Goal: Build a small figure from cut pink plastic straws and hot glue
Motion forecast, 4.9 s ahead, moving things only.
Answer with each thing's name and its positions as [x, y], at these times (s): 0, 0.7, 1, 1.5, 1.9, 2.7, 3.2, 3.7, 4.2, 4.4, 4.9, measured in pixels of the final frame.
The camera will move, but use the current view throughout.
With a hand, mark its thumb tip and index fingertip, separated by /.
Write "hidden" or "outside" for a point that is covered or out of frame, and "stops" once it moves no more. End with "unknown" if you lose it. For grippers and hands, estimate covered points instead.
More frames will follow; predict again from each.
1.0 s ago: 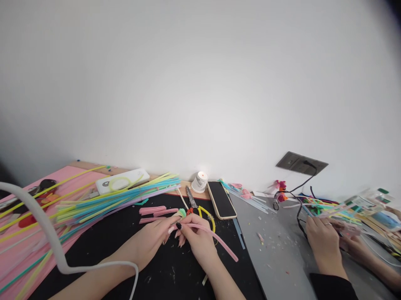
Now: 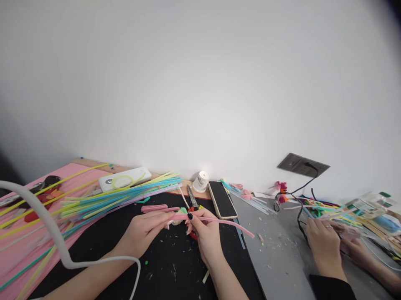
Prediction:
long pink pipe cleaner: [210, 220] [209, 219] [209, 218] [209, 219] [208, 220] [208, 225] [210, 227] [212, 236] [208, 226] stops
left hand: [167, 221]/[178, 216] [168, 222]/[182, 217] [168, 221]/[177, 211] [166, 218]/[175, 218] [164, 218]/[174, 218] [170, 228]/[176, 234] [174, 225]/[172, 240] [177, 233]/[173, 249] [179, 229]/[172, 243] [179, 229]/[169, 245] [174, 225]/[167, 242]
right hand: [191, 214]/[191, 220] [190, 214]/[191, 216] [190, 214]/[191, 219] [187, 215]/[189, 220] [183, 218]/[184, 221] [177, 227]/[181, 229] [178, 224]/[183, 229] [175, 230]/[181, 246] [181, 224]/[185, 243] [182, 224]/[188, 244] [185, 220]/[189, 240]

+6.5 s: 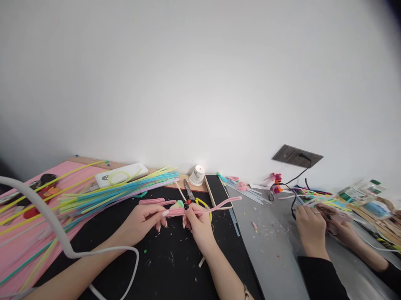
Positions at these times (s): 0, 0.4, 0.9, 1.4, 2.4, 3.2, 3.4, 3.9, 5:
left hand: [169, 212]/[165, 227] [170, 218]/[172, 225] [169, 220]/[166, 234] [169, 218]/[168, 233] [169, 221]/[166, 238] [171, 219]/[168, 235] [171, 219]/[168, 235] [170, 220]/[171, 230] [168, 220]/[171, 229]
right hand: [187, 205]/[187, 222] [182, 208]/[183, 225] [175, 215]/[178, 221] [176, 215]/[178, 219] [172, 222]/[178, 224] [176, 217]/[181, 222] [177, 217]/[181, 221] [173, 218]/[178, 221] [173, 216]/[177, 221]

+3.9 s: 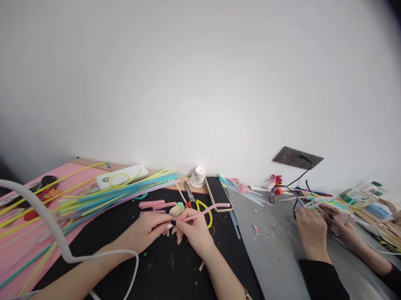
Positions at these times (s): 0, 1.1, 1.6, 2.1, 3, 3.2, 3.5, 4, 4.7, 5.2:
long pink pipe cleaner: [200, 213] [200, 213] [197, 214] [196, 216] [199, 215] [200, 215] [194, 218] [194, 212] [179, 189] [186, 194]
left hand: [171, 223]/[171, 233] [168, 223]/[172, 231] [169, 221]/[166, 236] [170, 222]/[167, 237] [169, 223]/[161, 239] [170, 226]/[161, 240] [172, 227]/[166, 239] [170, 220]/[170, 230] [165, 207]/[172, 206] [167, 211]/[172, 216]
right hand: [174, 220]/[178, 224] [173, 219]/[178, 223] [174, 220]/[177, 224] [175, 219]/[178, 226] [174, 223]/[176, 230] [175, 224]/[175, 235] [176, 224]/[174, 236] [173, 224]/[174, 229] [212, 195]/[224, 183] [206, 198]/[214, 180]

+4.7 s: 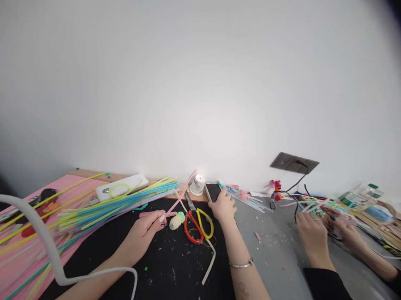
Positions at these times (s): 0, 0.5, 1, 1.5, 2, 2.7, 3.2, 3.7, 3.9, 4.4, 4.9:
long pink pipe cleaner: [180, 198] [187, 203] [197, 225] [201, 225] [200, 230] stops
left hand: [166, 217]/[173, 216] [168, 221]/[173, 226] [174, 233]/[172, 245] [174, 233]/[172, 245] [174, 237]/[170, 250] [174, 236]/[168, 249] stops
right hand: [213, 203]/[223, 190] [206, 206]/[214, 188] [185, 223]/[189, 236] [186, 222]/[188, 239] [176, 233]/[179, 247] stops

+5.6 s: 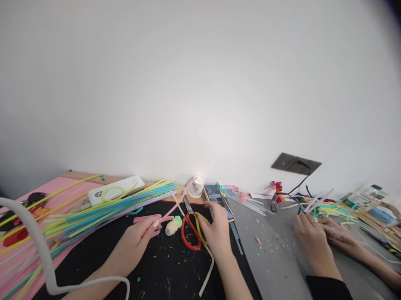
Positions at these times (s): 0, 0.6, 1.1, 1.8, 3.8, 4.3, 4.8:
right hand: [201, 217]/[206, 207] [219, 210]/[234, 198] [216, 210]/[235, 202] [214, 210]/[232, 202] unknown

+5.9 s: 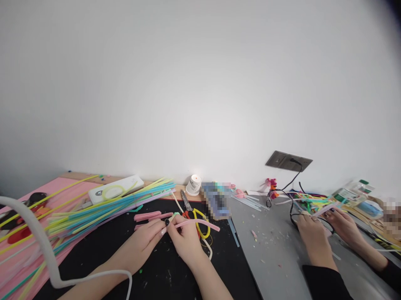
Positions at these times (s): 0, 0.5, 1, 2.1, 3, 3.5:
long pink pipe cleaner: [192, 221] [195, 217] [167, 193] [165, 193] [169, 198] [171, 202]
scissors with red and yellow handles: [190, 212] [190, 212] [190, 214] [186, 227] [182, 226] [176, 233]
left hand: [165, 228]/[167, 240] [164, 225]/[168, 230] [153, 209]/[159, 212] [153, 208]/[157, 215] unknown
right hand: [171, 225]/[172, 234] [179, 218]/[178, 227] [196, 228]/[196, 217] [183, 236]/[192, 235] [181, 239]/[192, 238] [177, 247]/[189, 241]

